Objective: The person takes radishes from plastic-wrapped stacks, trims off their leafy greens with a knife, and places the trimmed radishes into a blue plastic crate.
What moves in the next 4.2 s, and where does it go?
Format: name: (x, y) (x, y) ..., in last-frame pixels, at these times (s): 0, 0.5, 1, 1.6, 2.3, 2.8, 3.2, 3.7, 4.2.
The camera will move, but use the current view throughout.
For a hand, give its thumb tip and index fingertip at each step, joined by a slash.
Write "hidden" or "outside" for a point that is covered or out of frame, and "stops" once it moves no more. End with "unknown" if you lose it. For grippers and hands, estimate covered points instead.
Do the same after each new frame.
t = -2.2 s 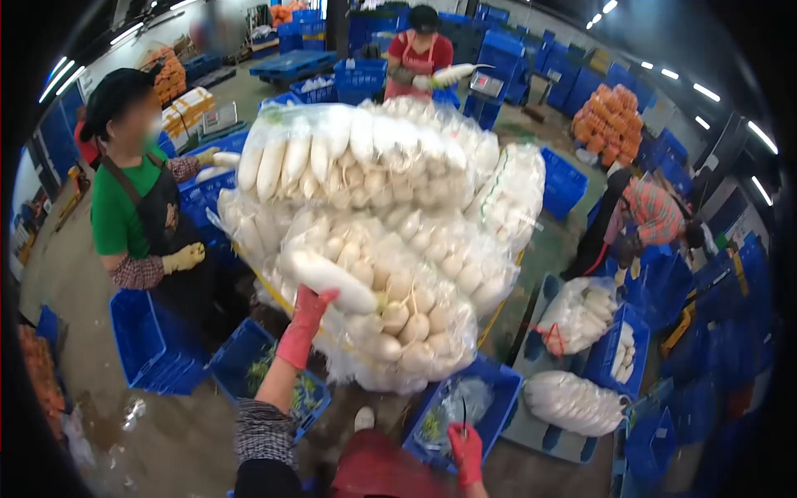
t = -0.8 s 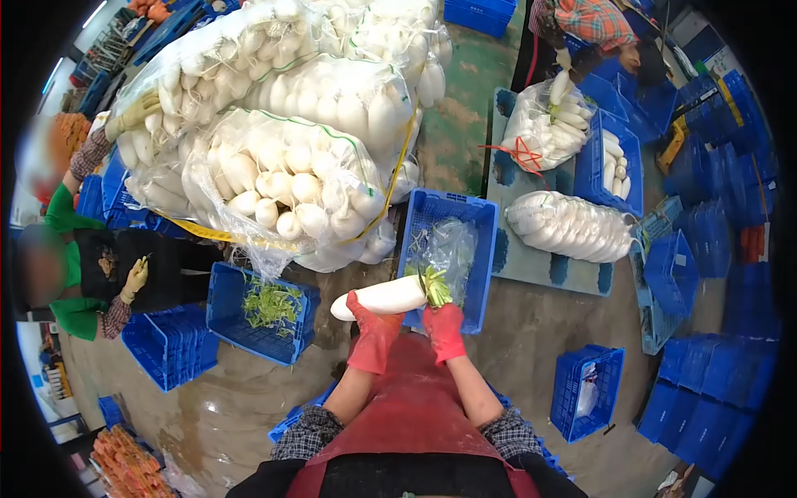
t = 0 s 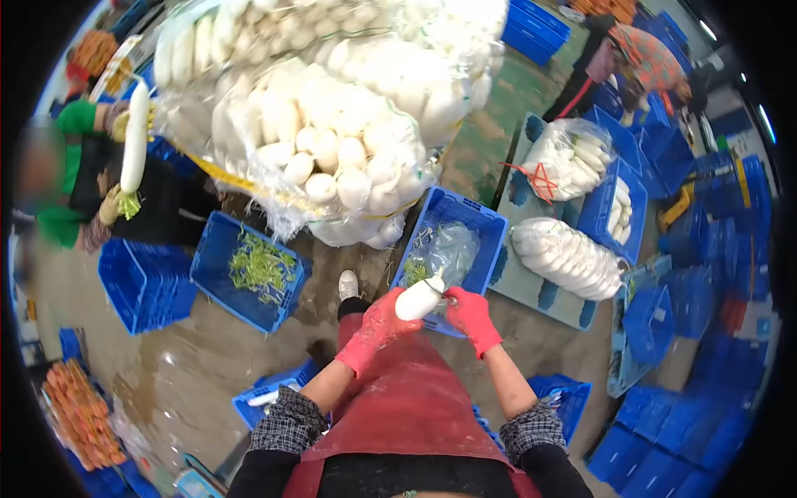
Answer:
small knife: (437, 291) (423, 295) (418, 296) (439, 299) (405, 256) (426, 269) (453, 287) (446, 303) (444, 288)
white radish: (418, 299) (296, 400) (281, 398) hidden hidden hidden hidden hidden hidden
white radish: hidden hidden hidden (271, 126) (228, 116) (378, 244) (411, 273) (426, 282) (443, 292)
left hand: (419, 323)/(405, 294) (271, 404)/(278, 399) (280, 368)/(277, 371) (327, 153)/(311, 131) (224, 134)/(229, 116) (333, 239)/(353, 233) (377, 264)/(393, 259) unknown
right hand: (454, 303)/(452, 297) (435, 306)/(444, 300) (423, 306)/(431, 302) (430, 314)/(431, 317) (400, 262)/(395, 259) (417, 269)/(420, 264) (447, 291)/(448, 286) (441, 319)/(443, 320) (459, 303)/(459, 295)

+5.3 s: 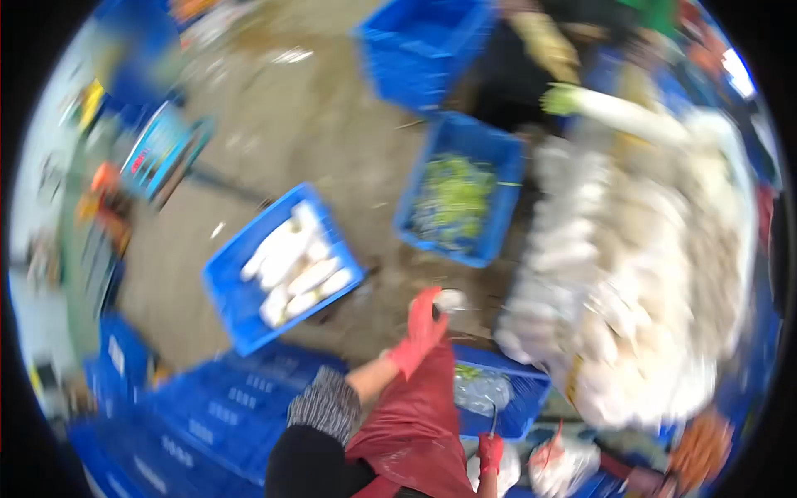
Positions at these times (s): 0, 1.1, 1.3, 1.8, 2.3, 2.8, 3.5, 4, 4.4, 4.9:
small knife: (493, 422) (511, 422) (519, 429) (575, 449) (493, 466) (525, 477) (491, 428) (485, 423) (487, 437) (493, 444)
white radish: hidden (698, 318) (727, 318) (661, 441) outside outside (336, 304) (303, 257) (335, 292) hidden
left hand: (419, 300)/(413, 280) (635, 289)/(652, 283) (678, 276)/(680, 255) (641, 357)/(637, 354) (557, 441)/(550, 439) (515, 491)/(533, 471) (355, 306)/(344, 283) (317, 238)/(308, 229) (534, 359)/(539, 337) (626, 329)/(647, 316)
right hand: (479, 431)/(481, 434) (499, 424)/(492, 425) (512, 429)/(504, 430) (576, 444)/(578, 439) (491, 467)/(490, 464) (514, 489)/(521, 485) (485, 442)/(488, 446) (482, 434)/(484, 436) (474, 446)/(472, 446) (482, 448)/(478, 448)

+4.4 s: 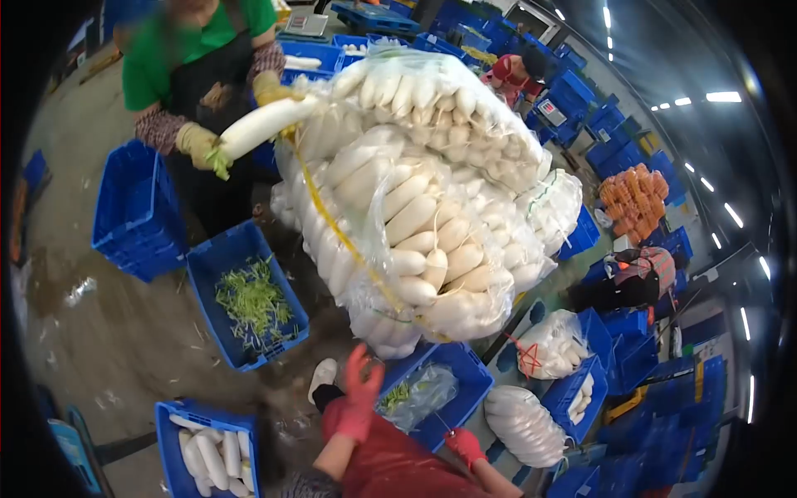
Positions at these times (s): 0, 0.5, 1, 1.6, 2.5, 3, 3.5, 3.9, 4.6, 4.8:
small knife: (443, 425) (451, 424) (464, 345) (490, 404) (463, 446) (435, 425) (430, 416) (427, 408) (441, 385) (440, 353)
white radish: (405, 263) (413, 257) (415, 254) (461, 397) (423, 400) (221, 477) (227, 492) hidden hidden hidden
white radish: (415, 291) (415, 291) (415, 291) (415, 291) (415, 291) (415, 291) (415, 291) (415, 291) (387, 200) (364, 215)
left hand: (372, 366)/(357, 350) (415, 269)/(423, 240) (390, 229)/(413, 225) (436, 379)/(452, 377) (429, 420)/(406, 400) (209, 479)/(217, 470) (243, 450)/(231, 452) (411, 262)/(398, 234) (412, 193)/(386, 167) (401, 195)/(383, 178)
right hand: (443, 439)/(445, 440) (447, 436)/(447, 437) (459, 343)/(458, 333) (491, 413)/(495, 407) (461, 455)/(462, 457) (432, 434)/(442, 433) (420, 426)/(430, 425) (430, 423)/(431, 424) (437, 396)/(435, 400) (434, 352)/(431, 346)

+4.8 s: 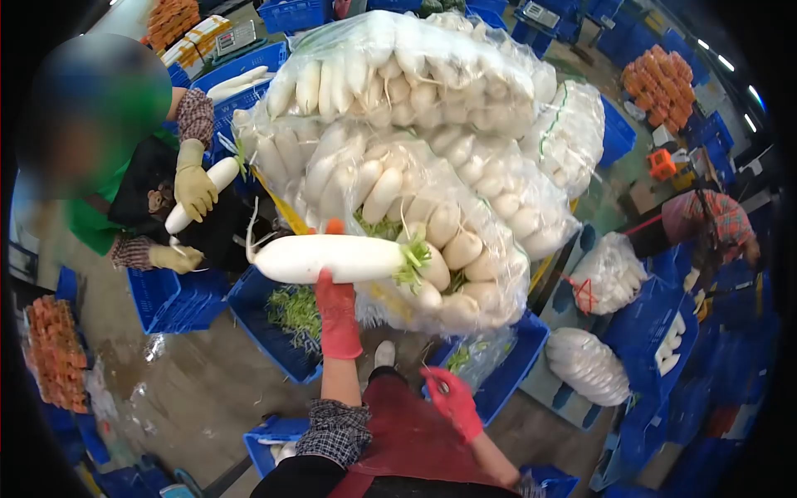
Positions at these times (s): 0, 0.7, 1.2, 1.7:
small knife: (438, 380) (505, 402) (488, 419) (495, 397)
white radish: (330, 258) (451, 392) (457, 400) (472, 399)
left hand: (332, 263)/(319, 232) (461, 401)/(466, 385) (460, 396)/(473, 393) (480, 434)/(472, 407)
right hand: (432, 380)/(429, 373) (503, 408)/(506, 402) (486, 423)/(485, 422) (506, 406)/(506, 400)

